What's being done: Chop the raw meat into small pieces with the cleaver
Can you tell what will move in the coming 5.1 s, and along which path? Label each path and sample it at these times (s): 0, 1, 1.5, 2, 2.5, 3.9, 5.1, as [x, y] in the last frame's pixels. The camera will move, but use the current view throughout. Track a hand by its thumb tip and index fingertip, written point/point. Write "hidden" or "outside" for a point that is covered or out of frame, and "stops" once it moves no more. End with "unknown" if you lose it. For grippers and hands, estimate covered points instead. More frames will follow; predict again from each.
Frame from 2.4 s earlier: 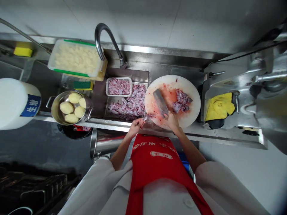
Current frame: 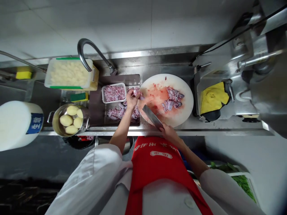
steel cleaver: [152, 116] [144, 99] [160, 108] [163, 108] [154, 101] [150, 100] [169, 105]
raw meat piece: [138, 94] [139, 112] [154, 109] [153, 108] [152, 109] [151, 114] [153, 112]
left hand: [142, 93]/[138, 93] [137, 112]/[136, 110] [153, 109]/[153, 107] [156, 112]/[156, 110] [136, 113]/[136, 114] [150, 112]/[151, 110] [155, 115]/[151, 110]
right hand: [162, 129]/[162, 127] [154, 109]/[153, 106] [167, 120]/[167, 119] [168, 121]/[169, 120] [160, 115]/[161, 113] [156, 114]/[157, 112] [173, 120]/[174, 119]

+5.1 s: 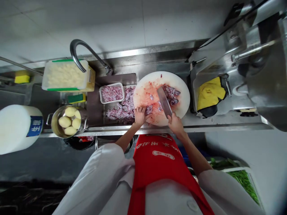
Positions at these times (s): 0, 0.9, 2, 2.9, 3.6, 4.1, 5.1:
steel cleaver: [165, 102] [152, 102] [191, 106] [156, 104] [148, 108] [158, 120] [159, 115]
raw meat piece: [166, 102] [166, 102] [161, 103] [146, 108] [146, 110] [150, 110] [151, 110]
left hand: [151, 112]/[147, 107] [140, 112]/[140, 111] [166, 103]/[163, 104] [145, 117]/[148, 115] [146, 116]/[148, 116] [147, 117]/[148, 119] [150, 118]/[150, 118]
right hand: [169, 116]/[170, 116] [156, 117]/[159, 117] [188, 121]/[189, 121] [162, 118]/[163, 117] [157, 120]/[158, 119] [166, 133]/[167, 133] unknown

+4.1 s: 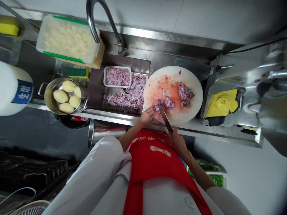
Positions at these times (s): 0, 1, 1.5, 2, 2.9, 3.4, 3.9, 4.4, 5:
steel cleaver: [165, 118] [167, 113] [168, 110] [169, 98] [156, 95] [162, 88] [161, 108] [154, 100] [167, 99]
raw meat piece: [158, 106] [160, 106] [159, 107] [158, 107] [155, 109] [156, 108] [153, 110] [153, 112] [159, 108]
left hand: [155, 113]/[155, 116] [158, 115]/[157, 114] [155, 115]/[157, 115] [152, 116]/[154, 114] [151, 115]/[151, 116] [151, 116]/[151, 117] [151, 115]/[151, 116] [153, 114]/[154, 115] [155, 110]/[154, 110]

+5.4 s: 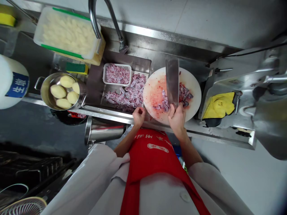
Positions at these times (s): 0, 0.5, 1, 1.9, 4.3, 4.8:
steel cleaver: [173, 82] [158, 94] [197, 91] [177, 113] [173, 111] [171, 100]
raw meat piece: [162, 106] [160, 107] [168, 105] [155, 93] hidden hidden
left hand: [144, 109]/[144, 111] [157, 110]/[157, 110] [165, 107]/[168, 107] [155, 95]/[153, 92] unknown
right hand: [170, 107]/[173, 105] [161, 108]/[162, 106] [189, 108]/[192, 105] [182, 127]/[181, 127] [174, 121]/[174, 119] [174, 116]/[174, 116]

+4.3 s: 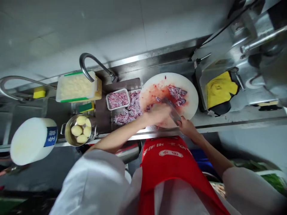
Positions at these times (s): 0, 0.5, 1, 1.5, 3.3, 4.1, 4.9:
steel cleaver: [173, 112] [166, 104] [163, 101] [171, 103] [148, 106] hidden [158, 98]
raw meat piece: hidden [153, 110] [151, 108] [157, 106] [146, 113] [138, 115] [149, 109]
right hand: [178, 121]/[178, 120] [175, 116]/[176, 117] [172, 112]/[173, 109] [178, 114]/[179, 114] [157, 118]/[160, 114] unknown

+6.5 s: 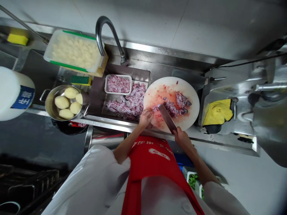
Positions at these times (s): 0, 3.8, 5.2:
steel cleaver: [167, 118] [169, 111] [179, 114]
raw meat piece: [156, 109] [135, 113] hidden
left hand: [152, 113]/[152, 115] [136, 108]/[135, 109] [161, 113]/[165, 112]
right hand: [175, 131]/[175, 131] [167, 122]/[170, 126] [181, 127]/[180, 126]

